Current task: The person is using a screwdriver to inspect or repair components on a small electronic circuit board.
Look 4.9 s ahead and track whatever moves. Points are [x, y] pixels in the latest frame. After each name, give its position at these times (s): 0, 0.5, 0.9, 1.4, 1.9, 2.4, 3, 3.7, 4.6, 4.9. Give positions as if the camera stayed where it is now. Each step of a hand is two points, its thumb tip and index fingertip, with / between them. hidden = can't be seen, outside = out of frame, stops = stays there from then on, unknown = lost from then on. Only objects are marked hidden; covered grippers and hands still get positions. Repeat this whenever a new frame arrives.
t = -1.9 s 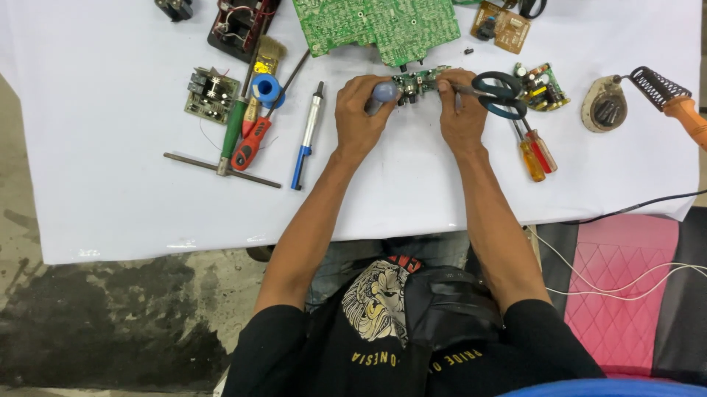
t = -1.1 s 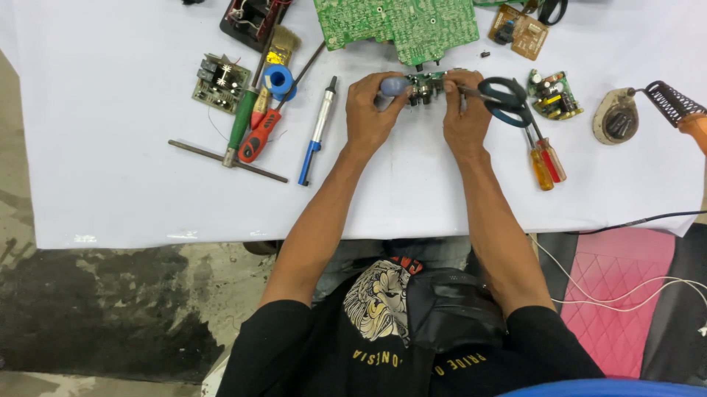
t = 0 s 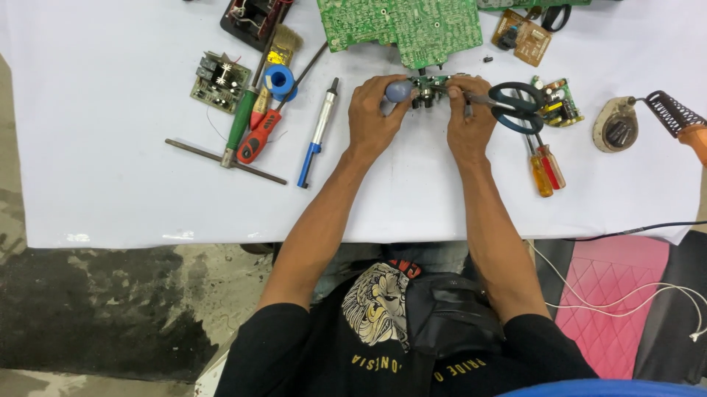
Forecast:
scissors with black and teal handles: [492, 101] [502, 106] [502, 100] [502, 106] [500, 109] [498, 113] [495, 123] [485, 120] [497, 115] [494, 115]
blue-handled screwdriver: [395, 93] [411, 89] [409, 91] [408, 90] [410, 94] [410, 94] [411, 94] stops
left hand: [414, 95]/[406, 80] [429, 93]/[421, 81] [425, 93]/[418, 81] [425, 95]/[418, 82] [425, 96]/[420, 82] [427, 97]/[420, 82] [428, 98]/[422, 85] stops
right hand: [454, 86]/[448, 85] [473, 87]/[465, 81] [471, 86]/[466, 80] [473, 87]/[468, 85] [470, 93]/[465, 88] [472, 95]/[467, 89] [476, 96]/[469, 92] [464, 97]/[457, 95] stops

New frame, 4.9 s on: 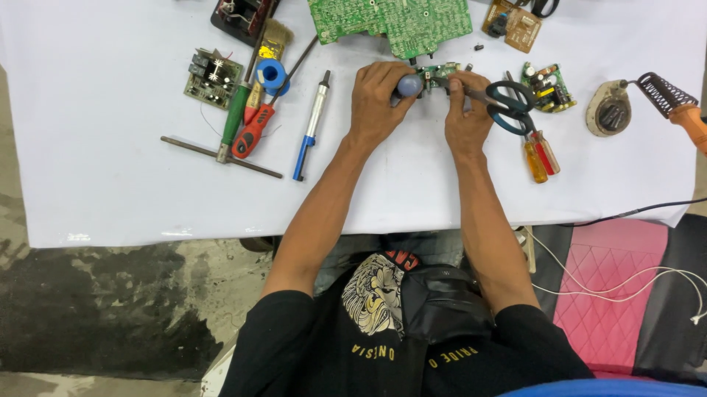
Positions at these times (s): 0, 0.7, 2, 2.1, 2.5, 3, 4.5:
scissors with black and teal handles: [487, 99] [490, 99] [485, 101] [492, 104] [471, 91] [472, 95] [513, 79]
right hand: [459, 80]/[451, 77] [461, 81]/[454, 80] [460, 82]/[454, 79] [463, 84]/[455, 79] [443, 76]/[435, 75] [443, 77]/[434, 74] [482, 67]/[473, 64]

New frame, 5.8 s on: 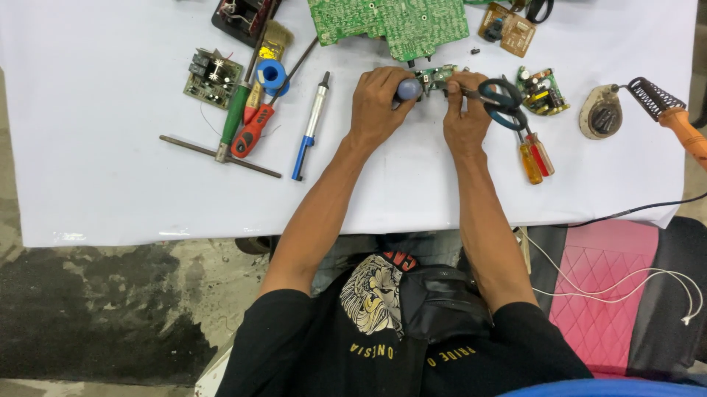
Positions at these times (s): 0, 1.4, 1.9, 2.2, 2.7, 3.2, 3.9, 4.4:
blue-handled screwdriver: [408, 90] [407, 90] [400, 91] [385, 90] [381, 85] [371, 84] [378, 86] [378, 89]
small green circuit board with knobs: [435, 79] [437, 79] [436, 80] [427, 83] stops
left hand: [414, 96]/[412, 77] [412, 95]/[412, 74] [414, 90]/[407, 76] [402, 91]/[394, 80] [398, 88]/[386, 79] stops
right hand: [455, 83]/[450, 81] [460, 83]/[453, 80] [462, 84]/[452, 85] [459, 79]/[448, 79] [437, 81]/[432, 82] [442, 82]/[436, 80] [441, 83]/[436, 80] [449, 82]/[442, 82]

